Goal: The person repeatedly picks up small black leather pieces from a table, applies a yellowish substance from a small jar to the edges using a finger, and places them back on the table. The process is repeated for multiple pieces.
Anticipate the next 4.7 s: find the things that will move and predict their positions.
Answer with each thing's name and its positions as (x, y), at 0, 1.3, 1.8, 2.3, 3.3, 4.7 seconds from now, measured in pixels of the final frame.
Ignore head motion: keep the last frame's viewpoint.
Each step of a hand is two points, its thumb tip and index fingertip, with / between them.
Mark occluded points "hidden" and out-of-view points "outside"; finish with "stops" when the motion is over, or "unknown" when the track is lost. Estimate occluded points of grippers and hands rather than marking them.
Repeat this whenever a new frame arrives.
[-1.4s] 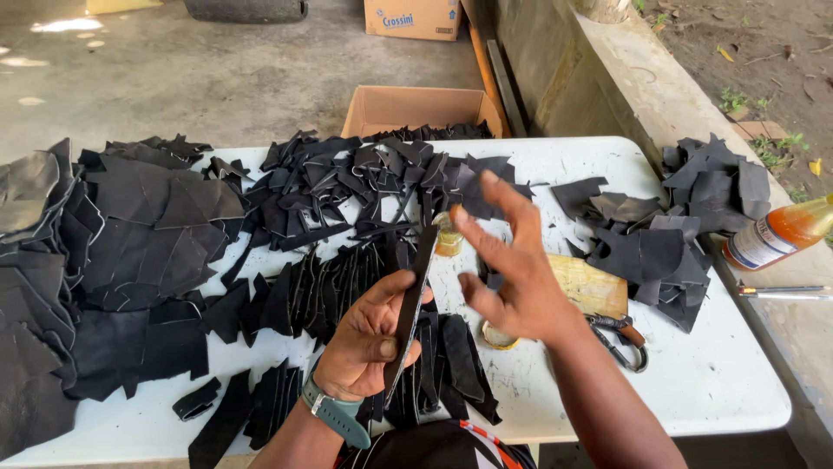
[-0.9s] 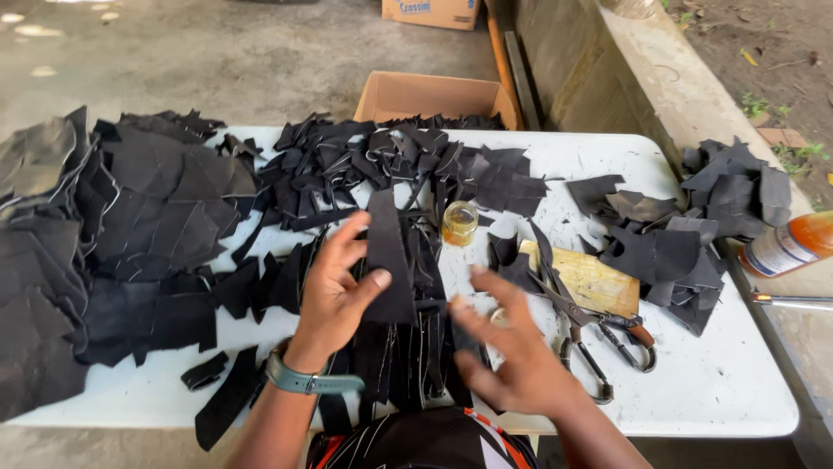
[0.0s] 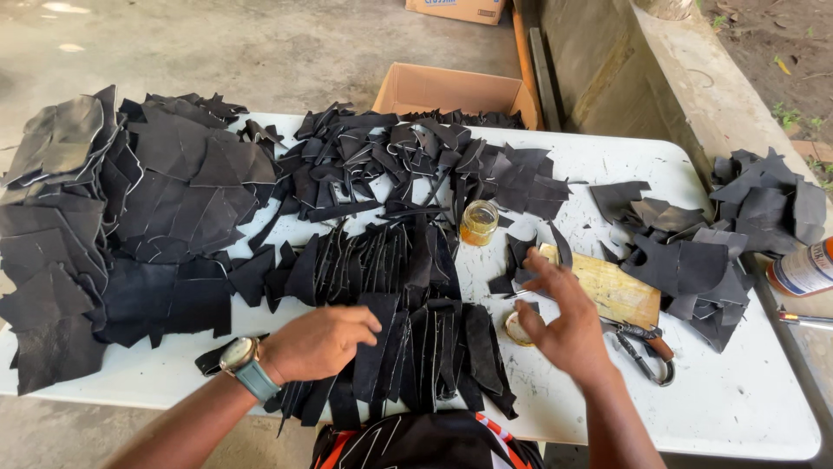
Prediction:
narrow black leather strip: hidden (389, 164) (399, 218) (443, 242) (446, 305) (452, 291)
left hand: (356, 338)/(368, 344) (372, 146)/(365, 113) (402, 234)/(390, 219) (442, 260)/(444, 241) (438, 299)/(456, 251) (437, 292)/(447, 252)
right hand: (519, 305)/(530, 249) (501, 251)/(483, 224) (554, 236)/(562, 197) (465, 299)/(507, 229) (492, 313)/(490, 248) (470, 334)/(469, 277)

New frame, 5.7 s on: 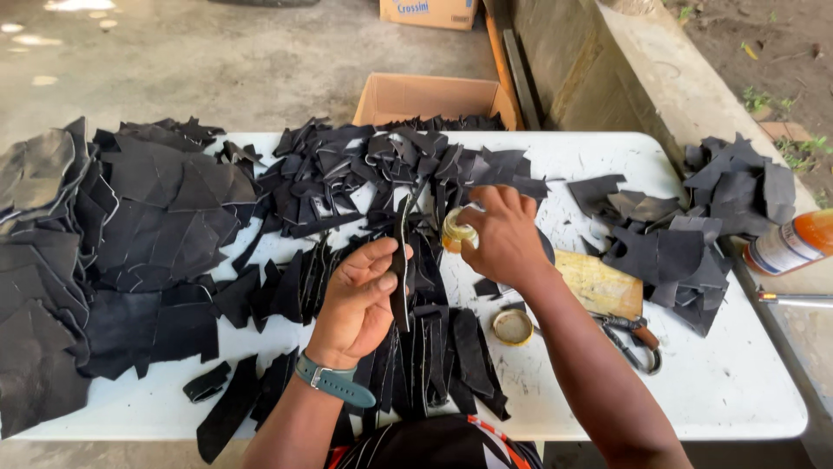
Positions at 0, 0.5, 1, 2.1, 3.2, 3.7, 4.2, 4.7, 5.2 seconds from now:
narrow black leather strip: (402, 264) (396, 251) (403, 260) (408, 246) (410, 253) (411, 261) (385, 256) (376, 254) (378, 258)
left hand: (393, 280)/(393, 246) (386, 281)/(388, 239) (391, 289)/(399, 245) (394, 286)/(399, 240) (398, 290)/(404, 243) (407, 294)/(401, 250) (383, 279)/(367, 235) (374, 272)/(371, 255) (374, 272)/(373, 258)
right hand: (466, 243)/(461, 219) (452, 309)/(433, 250) (444, 354)/(418, 307) (453, 321)/(439, 251) (436, 388)/(410, 343) (478, 302)/(482, 230) (506, 309)/(528, 247) (494, 312)/(514, 249) (487, 315)/(507, 254)

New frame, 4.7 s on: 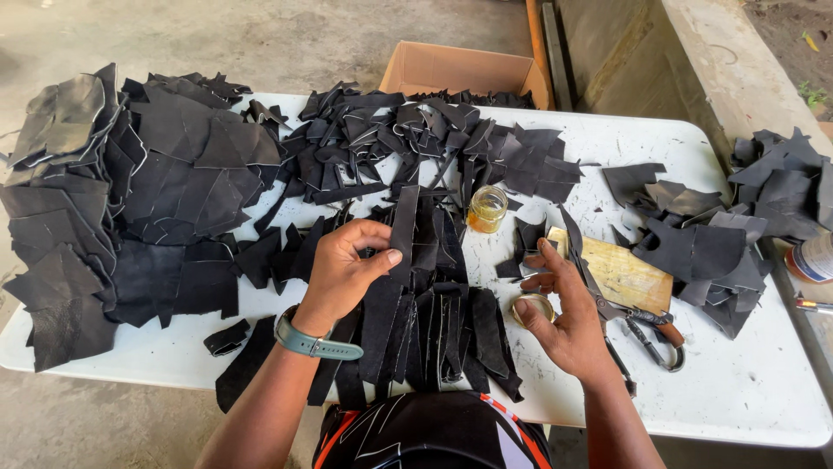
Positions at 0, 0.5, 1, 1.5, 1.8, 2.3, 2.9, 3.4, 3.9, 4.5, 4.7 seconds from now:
narrow black leather strip: (404, 234) (404, 239) (376, 236) (379, 325) (373, 332) stops
long black leather strip: hidden hidden hidden hidden hidden hidden (476, 105) (413, 170) (406, 186) (410, 205) (424, 246)
left hand: (397, 253)/(395, 235) (397, 253)/(397, 238) (376, 251)/(371, 240) (365, 317)/(361, 321) (348, 316)/(358, 329) (389, 260)/(389, 248) (424, 181)/(414, 157) (416, 195)/(407, 144) (406, 203)/(393, 146) (404, 217)/(409, 187) (413, 234)/(422, 197)
right hand: (517, 304)/(544, 241) (509, 307)/(536, 246) (516, 304)/(541, 246) (538, 271)/(566, 220) (542, 182)/(567, 132) (497, 170)/(505, 114) (510, 114)/(549, 36) (486, 221)/(491, 192) (487, 230)/(487, 211) (503, 245)/(495, 214) (509, 269)/(496, 219)

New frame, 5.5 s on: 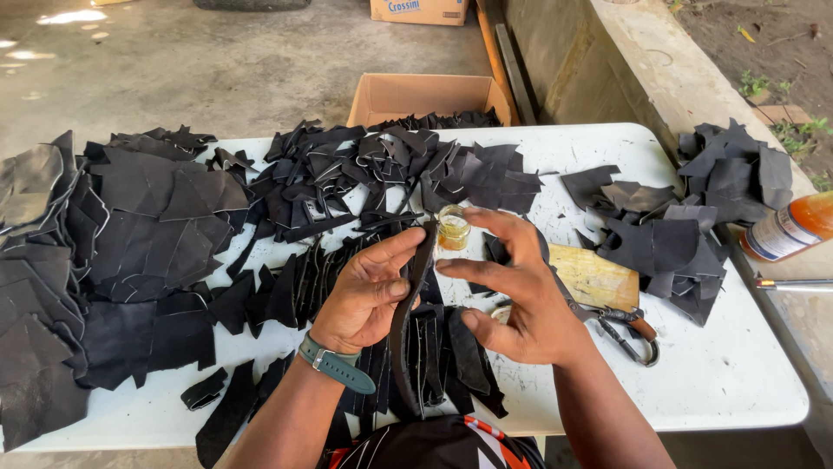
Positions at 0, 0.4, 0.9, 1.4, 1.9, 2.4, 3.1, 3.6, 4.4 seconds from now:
long black leather strip: (405, 313) (403, 309) (402, 307) (392, 279) (395, 266) (397, 263) (375, 255) (374, 245) (394, 249)
left hand: (406, 284)/(420, 232) (406, 281)/(420, 227) (402, 283)/(417, 230) (381, 279)/(385, 240) (384, 266)/(389, 227) (381, 262)/(386, 227) (365, 277)/(367, 238) (363, 270)/(366, 232) (382, 267)/(384, 235)
right hand: (463, 318)/(444, 268) (450, 344)/(426, 290) (445, 298)/(442, 241) (461, 240)/(457, 226) (425, 340)/(405, 276) (437, 310)/(416, 267) (458, 240)/(453, 227) (446, 234)/(441, 199) (437, 345)/(408, 305)

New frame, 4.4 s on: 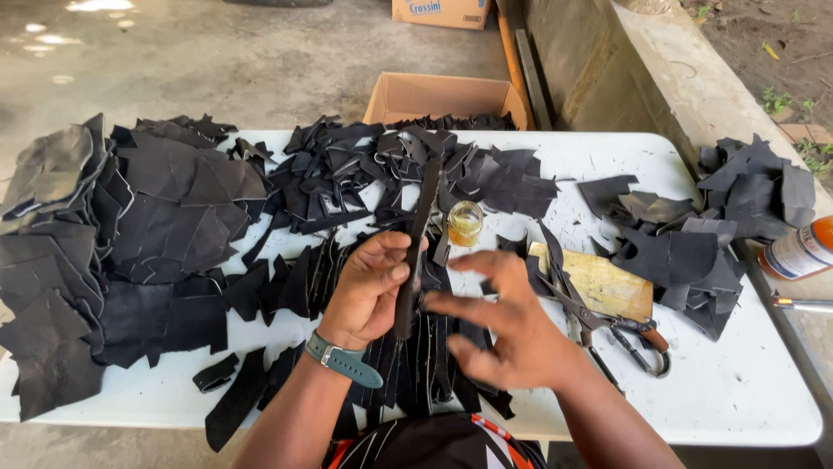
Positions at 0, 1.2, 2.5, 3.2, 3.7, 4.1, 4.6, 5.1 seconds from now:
long black leather strip: (416, 248) (387, 227) (415, 231) (422, 233) (417, 242) (422, 243) (428, 265) (423, 291)
left hand: (405, 265)/(407, 233) (382, 269)/(378, 231) (404, 287)/(410, 222) (405, 297)/(418, 230) (400, 292)/(409, 230) (416, 278)/(422, 255) (413, 283)/(419, 241) (412, 294)/(419, 256)
right hand: (457, 345)/(432, 303) (486, 233)/(478, 219) (447, 364)/(415, 327) (445, 358)/(412, 325) (449, 371)/(418, 332) (462, 322)/(438, 281) (471, 321)/(442, 274) (475, 359)/(440, 329)

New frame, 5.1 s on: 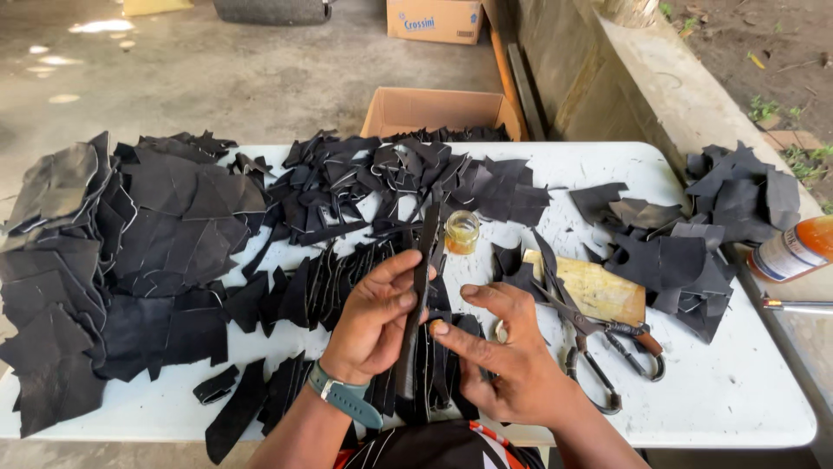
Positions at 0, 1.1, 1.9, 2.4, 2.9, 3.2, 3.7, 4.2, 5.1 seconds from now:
long black leather strip: (420, 293) (411, 286) (347, 331) (357, 337) (368, 343) (374, 347) (374, 347) (374, 347) hidden
wide black leather piece: hidden hidden hidden hidden (374, 169) (371, 151) (382, 205) (421, 234) (435, 284)
left hand: (410, 297)/(416, 259) (410, 292)/(386, 218) (341, 334)/(342, 344) (365, 263)/(360, 258) (387, 179)/(386, 175) (356, 163)/(355, 160) (358, 201)/(360, 190) (394, 225)/(394, 225) (438, 271)/(446, 229)
right hand: (472, 360)/(437, 330) (502, 298)/(508, 234) (507, 299)/(511, 245) (530, 278)/(521, 238) (475, 254)/(487, 185) (471, 262)/(487, 201) (481, 287)/(471, 254) (515, 264)/(519, 216) (502, 336)/(486, 267)

